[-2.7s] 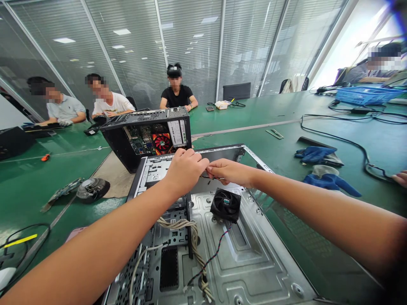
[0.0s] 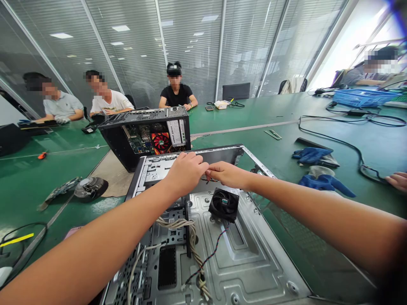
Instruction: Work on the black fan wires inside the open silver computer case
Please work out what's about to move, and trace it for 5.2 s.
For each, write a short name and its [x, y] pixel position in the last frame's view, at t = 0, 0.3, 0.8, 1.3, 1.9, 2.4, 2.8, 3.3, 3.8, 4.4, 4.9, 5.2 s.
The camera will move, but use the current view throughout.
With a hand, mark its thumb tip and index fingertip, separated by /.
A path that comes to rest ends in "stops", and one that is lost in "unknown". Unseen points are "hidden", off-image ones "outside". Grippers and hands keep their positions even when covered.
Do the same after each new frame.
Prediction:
right hand: [206, 173]/[209, 181] [207, 172]/[210, 180] [208, 169]/[209, 177] [207, 170]/[209, 177] [207, 170]/[208, 177] [207, 169]/[211, 176] [208, 170]/[212, 176] [206, 173]/[212, 177] [208, 178]/[212, 177] [209, 173]/[210, 173] [209, 169]/[210, 175] [209, 170]/[211, 176]

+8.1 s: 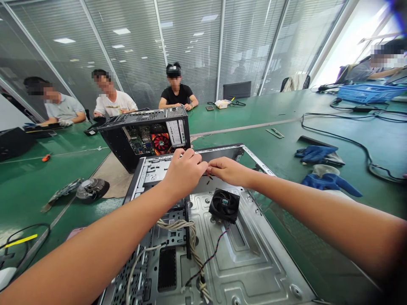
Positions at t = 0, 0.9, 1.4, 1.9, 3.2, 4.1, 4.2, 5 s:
right hand: [206, 170]/[209, 178] [205, 172]/[208, 179] [205, 176]/[209, 180] [205, 176]/[209, 181] [206, 176]/[209, 181] [207, 178]/[208, 179] [207, 179]/[208, 180] [206, 172]/[207, 179]

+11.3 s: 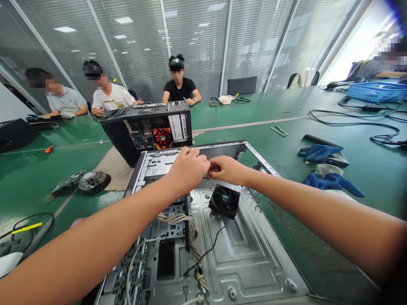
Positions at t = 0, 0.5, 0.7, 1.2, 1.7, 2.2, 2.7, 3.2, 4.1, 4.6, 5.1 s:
right hand: [210, 176]/[214, 174] [209, 176]/[214, 174] [210, 176]/[215, 174] [210, 176]/[214, 174] [208, 167]/[210, 175] [209, 173]/[211, 175] [208, 168]/[210, 174] stops

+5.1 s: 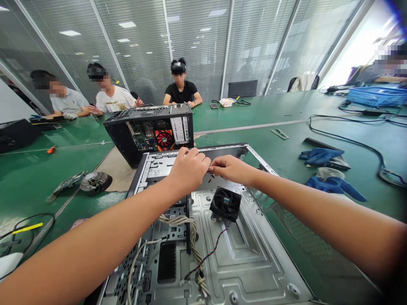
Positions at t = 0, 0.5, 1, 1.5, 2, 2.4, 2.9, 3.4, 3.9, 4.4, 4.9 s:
right hand: [209, 170]/[214, 175] [208, 163]/[214, 171] [210, 167]/[216, 168] [213, 174]/[215, 170] [216, 165]/[217, 157] [211, 162]/[211, 158] [209, 158]/[213, 166] [211, 156]/[213, 162] [208, 157]/[209, 167] [208, 165]/[212, 171] [207, 166]/[211, 171]

